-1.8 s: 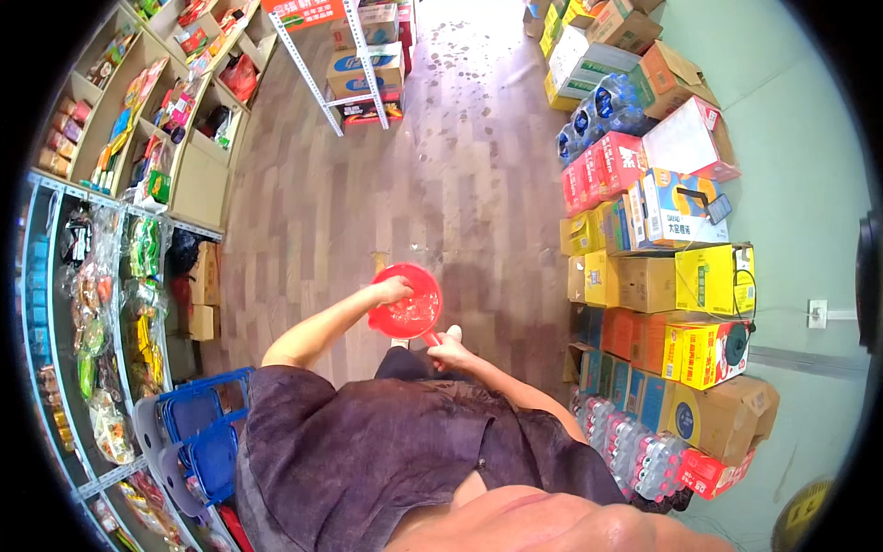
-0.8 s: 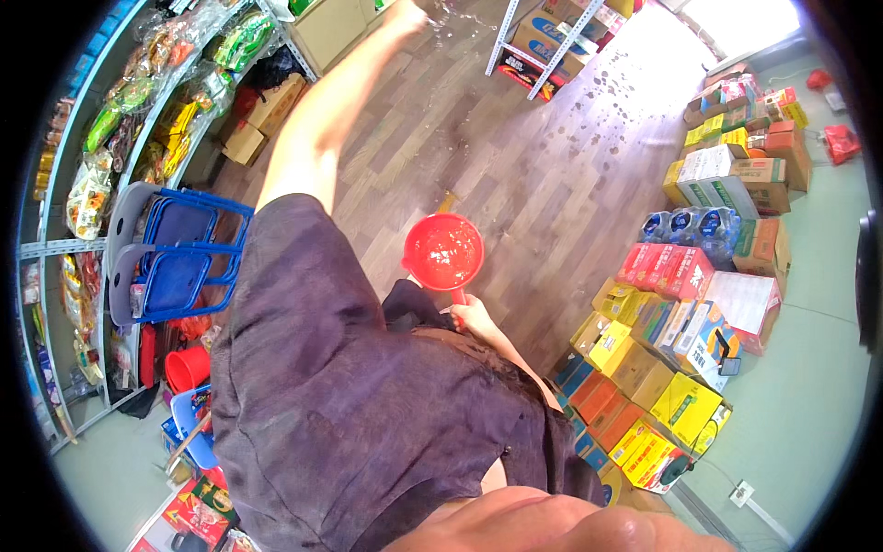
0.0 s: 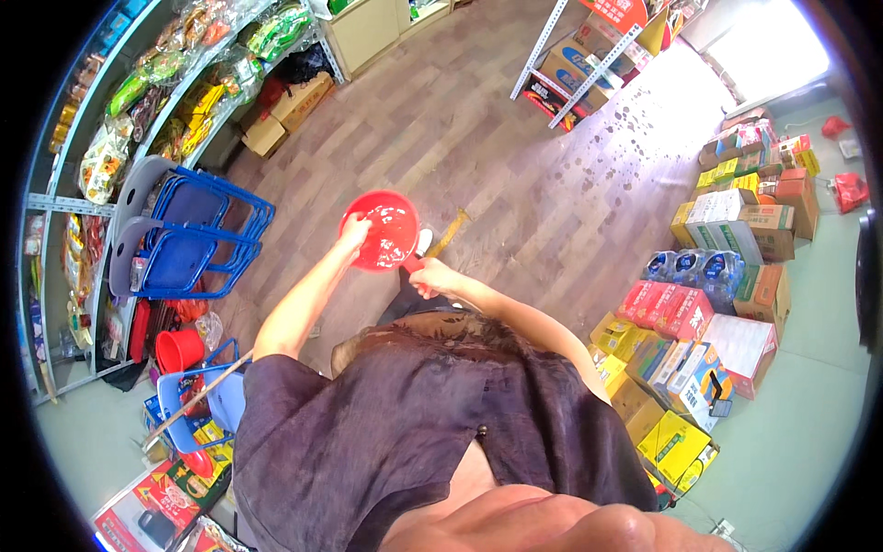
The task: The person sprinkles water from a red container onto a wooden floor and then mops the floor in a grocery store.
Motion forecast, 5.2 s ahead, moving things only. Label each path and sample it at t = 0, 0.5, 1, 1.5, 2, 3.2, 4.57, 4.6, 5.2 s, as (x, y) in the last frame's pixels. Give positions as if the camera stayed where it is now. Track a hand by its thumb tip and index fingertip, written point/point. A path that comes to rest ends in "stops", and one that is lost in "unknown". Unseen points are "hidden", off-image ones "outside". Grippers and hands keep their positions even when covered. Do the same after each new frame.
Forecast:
red plastic water scoop: (381, 230) (380, 160) (438, 91) (519, 114) (638, 157) (714, 131) (674, 214) (673, 218) (636, 276)
left hand: (366, 220)/(367, 216) (385, 115)/(388, 119) outside (522, 115)/(525, 118) (620, 155)/(614, 155) (744, 66)/(741, 67) (691, 225)/(688, 224) (682, 233)/(678, 231) (621, 345)/(633, 334)
right hand: (412, 279)/(414, 280) (397, 196)/(400, 197) (440, 133)/(441, 134) (514, 154)/(514, 156) (631, 195)/(630, 196) (712, 144)/(710, 147) (655, 196)/(649, 196) (653, 199)/(647, 199) (630, 235)/(626, 234)

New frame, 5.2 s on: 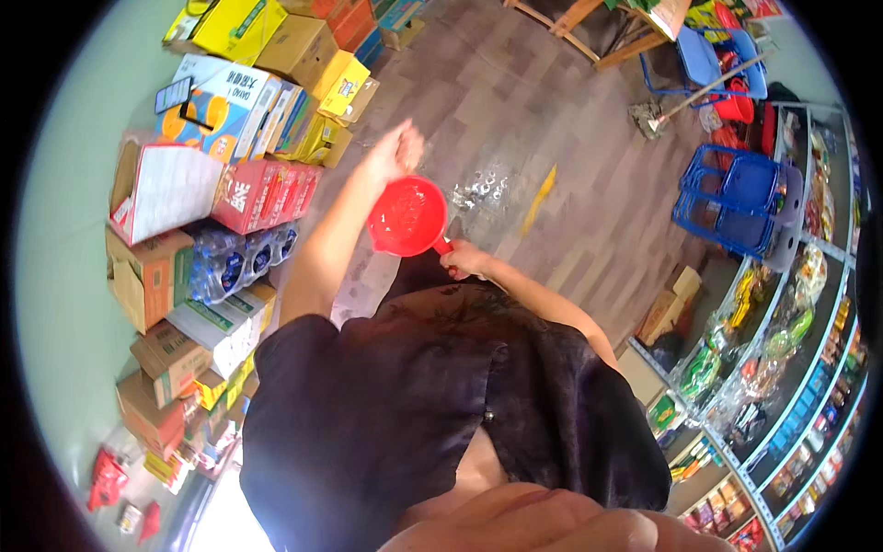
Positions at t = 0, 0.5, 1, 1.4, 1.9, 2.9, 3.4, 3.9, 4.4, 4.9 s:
red plastic water scoop: (407, 215) (442, 170) (475, 182) (544, 217) (606, 243) (654, 299) (657, 342) (641, 361) (669, 327) (706, 272)
left hand: (409, 121)/(399, 138) (442, 148)/(442, 143) (536, 137)/(518, 139) (705, 153)/(734, 157) (601, 207)/(601, 202) (707, 322)/(709, 319) (647, 321)/(642, 316) (652, 395)/(651, 395) (699, 313)/(702, 309) (695, 266)/(696, 272)
right hand: (441, 263)/(442, 262) (453, 229)/(452, 228) (474, 234)/(474, 240) (530, 268)/(531, 267) (581, 285)/(580, 288) (625, 318)/(622, 315) (629, 358)/(626, 356) (616, 376)/(614, 375) (647, 352)/(644, 351) (691, 300)/(689, 300)

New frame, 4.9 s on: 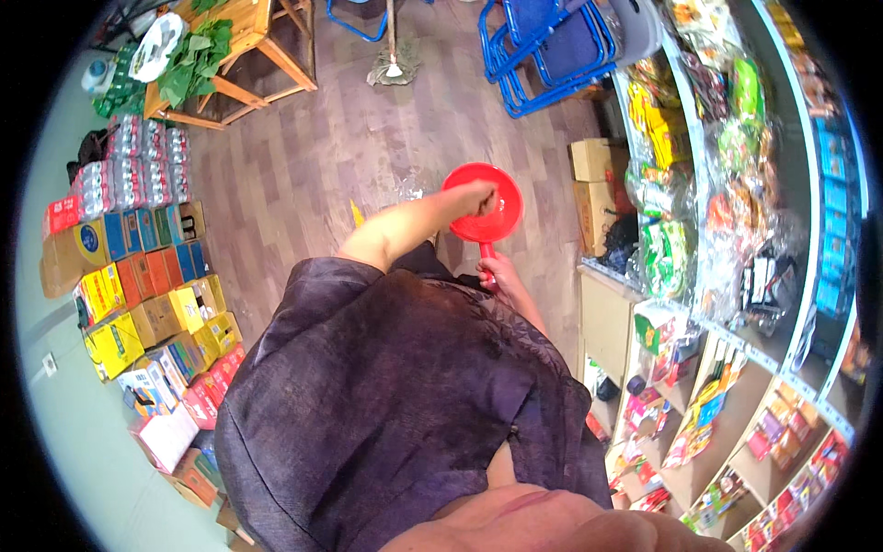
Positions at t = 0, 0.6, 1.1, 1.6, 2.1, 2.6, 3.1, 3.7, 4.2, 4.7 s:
red plastic water scoop: (483, 203) (445, 151) (353, 174) (278, 205) (225, 274) (213, 329) (212, 339) (233, 432) (276, 483) (285, 508)
left hand: (495, 189)/(496, 198) (454, 141)/(451, 142) (336, 139)/(339, 150) (183, 338)/(188, 333) (229, 411)/(232, 409) (216, 305)/(222, 307) (191, 381)/(190, 379) (241, 438)/(240, 434) (288, 466)/(281, 466) outside
right hand: (482, 261)/(483, 260) (480, 194)/(481, 195) (415, 183)/(413, 182) (325, 198)/(327, 196) (250, 239)/(251, 237) (214, 288)/(215, 288) (195, 303)/(196, 299) (223, 411)/(223, 409) (259, 465)/(258, 463) (267, 496)/(266, 494)

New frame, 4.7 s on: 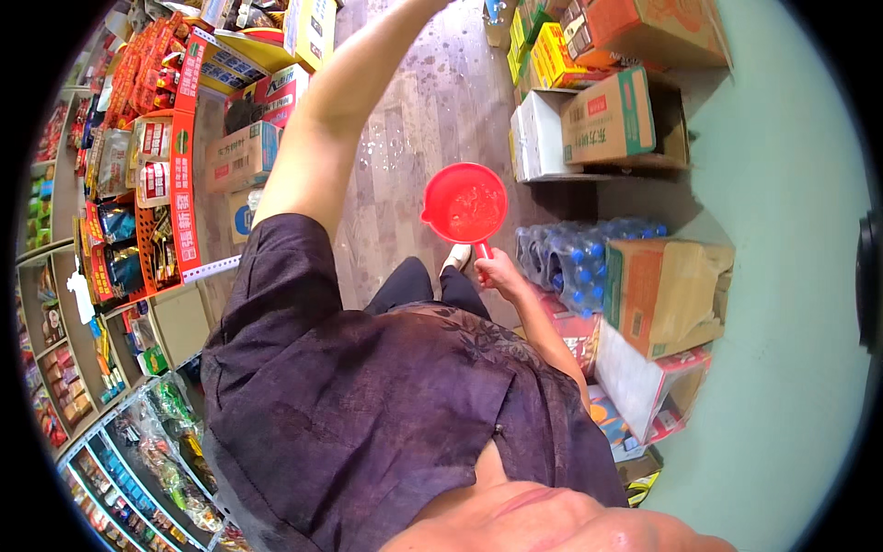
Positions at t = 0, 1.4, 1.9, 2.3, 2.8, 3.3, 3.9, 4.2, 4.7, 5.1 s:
red plastic water scoop: (465, 203) outside outside outside outside outside outside outside outside outside
right hand: (476, 263)/(480, 261) (404, 9)/(406, 11) outside outside outside outside outside outside outside outside

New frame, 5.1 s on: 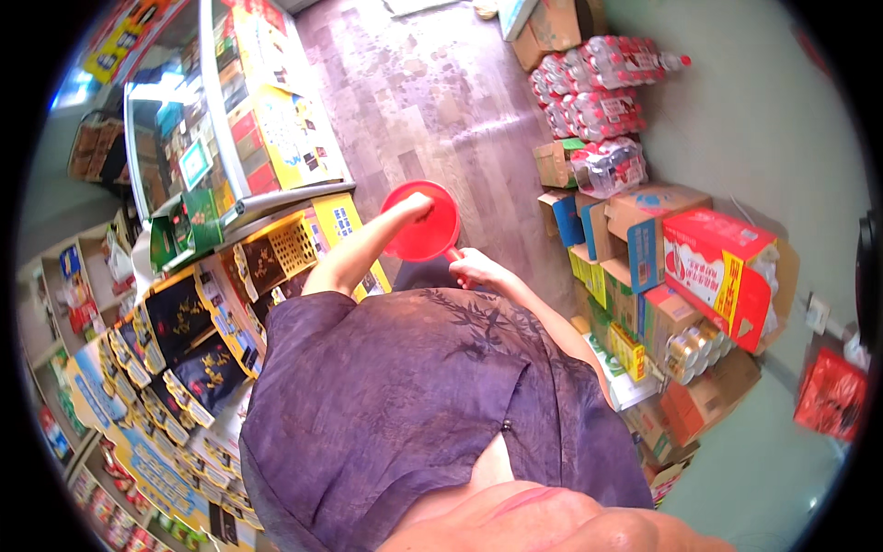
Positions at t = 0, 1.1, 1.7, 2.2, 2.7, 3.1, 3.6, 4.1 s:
red plastic water scoop: (419, 221) (517, 290) (566, 407) (563, 453) (534, 475) (513, 497) (518, 523) (501, 534)
left hand: (429, 198)/(424, 205) (508, 260)/(520, 250) (570, 374)/(579, 371) (576, 439)/(579, 437) (504, 508)/(502, 503) (498, 503)/(497, 499) (517, 505)/(517, 503) (484, 538)/(491, 539)
right hand: (453, 270)/(454, 267) (505, 338)/(507, 340) (530, 418)/(529, 417) (536, 453)/(532, 452) (519, 470)/(517, 468) (505, 491)/(504, 489) (513, 518)/(512, 516) (502, 528)/(502, 527)

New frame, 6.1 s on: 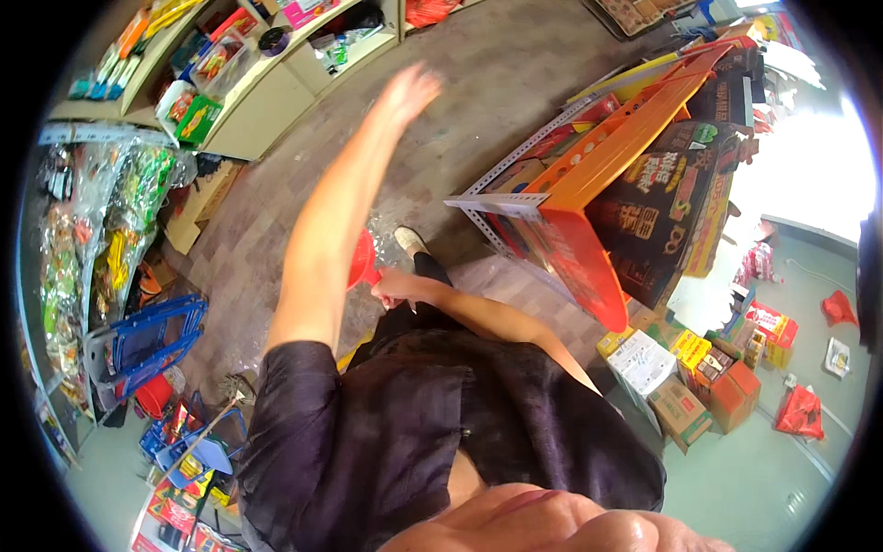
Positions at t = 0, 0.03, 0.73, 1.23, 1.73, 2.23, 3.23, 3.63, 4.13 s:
red plastic water scoop: (352, 255) (365, 245) (340, 224) (327, 315) (341, 419) (346, 454) (233, 438) (206, 437) (217, 467)
left hand: (430, 74)/(435, 72) (478, 42)/(476, 42) (354, 176)/(355, 169) (323, 295)/(320, 291) (346, 392)/(350, 394) (367, 513)/(364, 507) (244, 444)/(240, 443) (213, 428)/(211, 426) (216, 458)/(217, 457)
right hand: (379, 291)/(377, 292) (385, 284)/(383, 284) (387, 266)/(389, 263) (377, 310)/(374, 308) (359, 402)/(359, 398) (353, 438)/(352, 435) (235, 420)/(235, 418) (204, 424)/(204, 419) (199, 451)/(201, 447)

